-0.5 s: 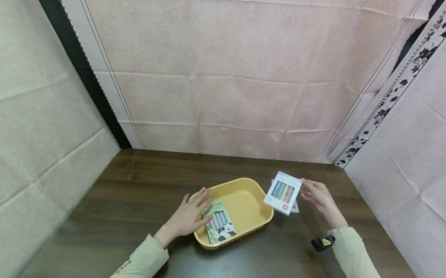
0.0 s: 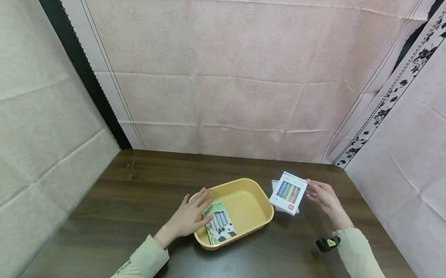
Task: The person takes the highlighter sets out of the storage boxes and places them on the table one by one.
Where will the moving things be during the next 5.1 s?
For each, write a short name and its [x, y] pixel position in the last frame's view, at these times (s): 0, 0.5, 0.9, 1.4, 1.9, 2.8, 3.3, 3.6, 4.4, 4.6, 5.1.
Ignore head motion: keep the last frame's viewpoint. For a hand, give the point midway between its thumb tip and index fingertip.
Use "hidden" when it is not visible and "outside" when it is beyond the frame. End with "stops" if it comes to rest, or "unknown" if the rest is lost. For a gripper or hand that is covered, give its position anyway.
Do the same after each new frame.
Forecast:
white highlighter set box: [288, 193] [294, 194] [298, 194] [304, 194] [308, 195] [312, 198] [313, 199] [312, 199] [310, 197] stops
right hand: [304, 181] [311, 181] [316, 181] [319, 181] [319, 181] [319, 183] [319, 183] [319, 182] [315, 182] [314, 182] [311, 184]

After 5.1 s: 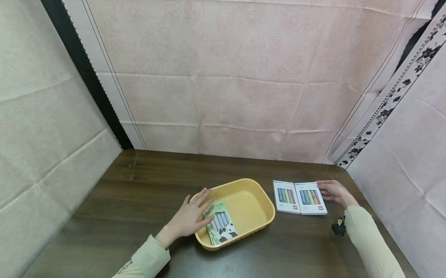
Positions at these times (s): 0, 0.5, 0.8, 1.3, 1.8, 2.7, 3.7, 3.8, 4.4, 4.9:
right hand: [313, 185] [315, 185] [314, 185] [314, 184] [315, 182] [314, 185] [302, 185] [300, 185] [288, 187] [280, 190]

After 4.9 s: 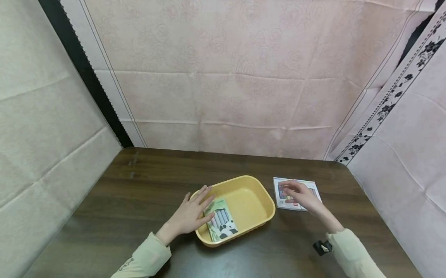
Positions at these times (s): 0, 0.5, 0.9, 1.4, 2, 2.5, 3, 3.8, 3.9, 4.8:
right hand: [280, 187] [274, 190] [268, 193] [259, 198] [249, 203] [243, 207] [237, 209] [231, 210] [230, 209] [226, 207]

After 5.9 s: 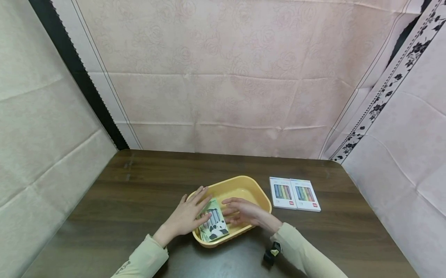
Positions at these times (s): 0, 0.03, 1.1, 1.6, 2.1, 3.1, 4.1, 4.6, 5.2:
green panda highlighter set box: [213, 220] [213, 220] [214, 219] [214, 219] [214, 219] [217, 218] [223, 215] [225, 214] [229, 211]
right hand: [222, 205] [222, 205] [223, 209] [222, 212] [222, 214] [224, 213] [230, 209] [233, 208] [237, 205]

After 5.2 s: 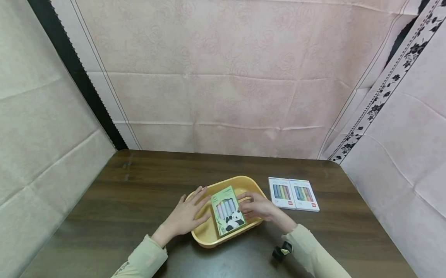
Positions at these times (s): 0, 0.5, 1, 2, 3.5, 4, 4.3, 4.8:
green panda highlighter set box: [228, 211] [232, 209] [236, 206] [247, 202] [267, 194] [274, 192] [278, 191] [284, 192]
right hand: [236, 205] [241, 203] [246, 201] [257, 198] [277, 191] [284, 189] [288, 188] [294, 187]

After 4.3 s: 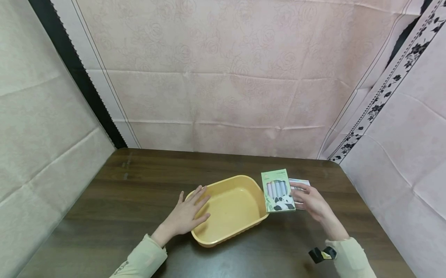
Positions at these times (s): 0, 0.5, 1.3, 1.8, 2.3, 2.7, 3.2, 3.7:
green panda highlighter set box: [278, 191] [284, 192] [297, 190] [305, 188] [312, 189] [317, 189] [322, 191] [326, 192]
right hand: [288, 188] [294, 187] [307, 186] [314, 186] [324, 188] [329, 188] [334, 189] [338, 192]

